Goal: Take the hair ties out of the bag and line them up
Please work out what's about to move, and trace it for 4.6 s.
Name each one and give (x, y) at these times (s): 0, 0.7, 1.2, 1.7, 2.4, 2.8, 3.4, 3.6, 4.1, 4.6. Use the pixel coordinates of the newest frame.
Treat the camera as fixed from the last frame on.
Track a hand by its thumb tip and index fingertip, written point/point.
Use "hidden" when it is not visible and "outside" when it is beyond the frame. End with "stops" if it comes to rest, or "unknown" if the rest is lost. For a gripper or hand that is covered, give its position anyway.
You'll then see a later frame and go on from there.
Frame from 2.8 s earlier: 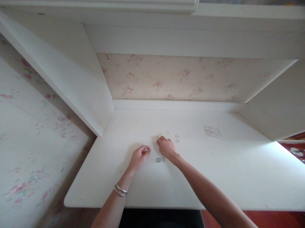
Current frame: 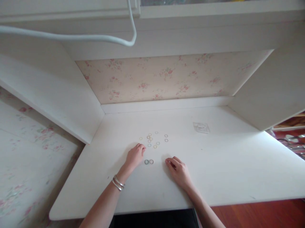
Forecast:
pink hair tie: (145, 148) (151, 162) (150, 161) (150, 161) (149, 161) (149, 161) (149, 161) hidden hidden hidden
pink hair tie: (149, 141) (149, 141) (149, 141) (149, 141) (149, 141) (150, 142) (153, 147) (151, 161) stops
left hand: (144, 150)/(145, 150) (149, 162)/(152, 163) (133, 151)/(134, 151) (133, 151)/(135, 152) stops
right hand: (168, 162)/(165, 164) (167, 162)/(164, 163) (159, 164)/(155, 162) (153, 164)/(149, 163) (152, 148)/(150, 149) (151, 142)/(151, 144) (152, 147)/(151, 149) (152, 160)/(151, 161) (154, 161)/(151, 162) (167, 144)/(165, 142)

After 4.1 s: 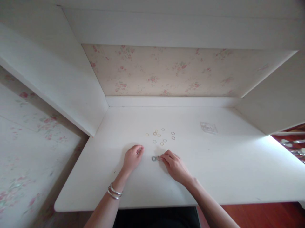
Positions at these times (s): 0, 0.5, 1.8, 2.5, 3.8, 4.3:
pink hair tie: (155, 134) (155, 134) (155, 134) (155, 134) (164, 152) (158, 158)
right hand: (164, 159)/(160, 159) (176, 141)/(174, 139) (176, 144)/(173, 142) (163, 139)/(160, 138) (167, 152)/(164, 153) (163, 161)/(158, 160)

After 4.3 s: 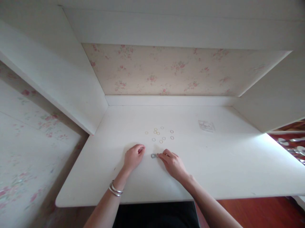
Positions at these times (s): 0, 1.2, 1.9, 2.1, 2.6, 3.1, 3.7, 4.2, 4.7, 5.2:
yellow hair tie: (161, 141) (163, 154) (163, 155) (163, 155) (163, 155) (163, 155) (163, 155) hidden hidden hidden
yellow hair tie: (146, 132) (146, 132) (146, 132) (147, 133) (152, 142) (164, 155) (163, 155) (163, 155) (163, 155) hidden
yellow hair tie: (158, 133) (158, 133) (158, 133) (158, 133) (158, 133) (158, 133) (158, 133) (159, 134) (160, 139) (163, 155)
left hand: (144, 148)/(145, 149) (144, 149)/(145, 149) (146, 142)/(146, 140) (148, 136)/(147, 133) (154, 142)/(154, 143) (165, 156)/(166, 157) (145, 142)/(144, 142) (144, 143)/(143, 144) (144, 144)/(145, 145) (145, 145)/(145, 146)
right hand: (162, 157)/(157, 157) (166, 152)/(163, 153) (178, 155)/(174, 156) (178, 155)/(175, 156) (178, 155)/(174, 156) (178, 155)/(174, 155) (174, 154)/(170, 154) (161, 137)/(159, 134) (162, 140)/(161, 142) (166, 156)/(164, 157)

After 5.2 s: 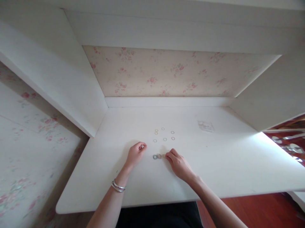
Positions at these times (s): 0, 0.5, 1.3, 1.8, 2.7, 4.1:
yellow hair tie: (156, 133) (156, 133) (156, 133) (156, 133) (164, 156) (164, 155)
yellow hair tie: (157, 130) (157, 130) (157, 130) (157, 130) (157, 130) (161, 139)
left hand: (147, 146)/(147, 147) (147, 146)/(147, 147) (148, 146)/(148, 147) (158, 135)/(158, 135) (167, 156)/(168, 158) (144, 142)/(144, 142)
right hand: (168, 157)/(166, 158) (168, 158)/(165, 157) (172, 156)/(169, 156) (180, 156)/(176, 156) (181, 155)/(178, 155) (163, 139)/(162, 141)

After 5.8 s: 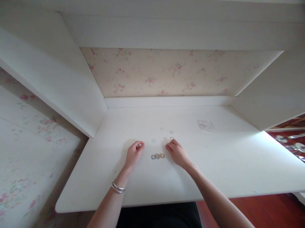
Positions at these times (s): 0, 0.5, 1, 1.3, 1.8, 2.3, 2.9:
light green hair tie: (166, 146) (167, 155) stops
light green hair tie: (153, 141) (153, 141) (155, 141) (154, 142) (168, 155) stops
left hand: (144, 144)/(144, 145) (145, 145)/(145, 145) (155, 145)/(155, 142) (155, 143)/(156, 144) (169, 155)/(170, 156) (155, 145)/(156, 145) (144, 145)/(145, 146)
right hand: (168, 146)/(166, 148) (170, 156)/(167, 158) (178, 153)/(175, 153) (179, 152)/(175, 153) (180, 153)/(176, 153) (177, 152)/(174, 153) (163, 132)/(162, 129)

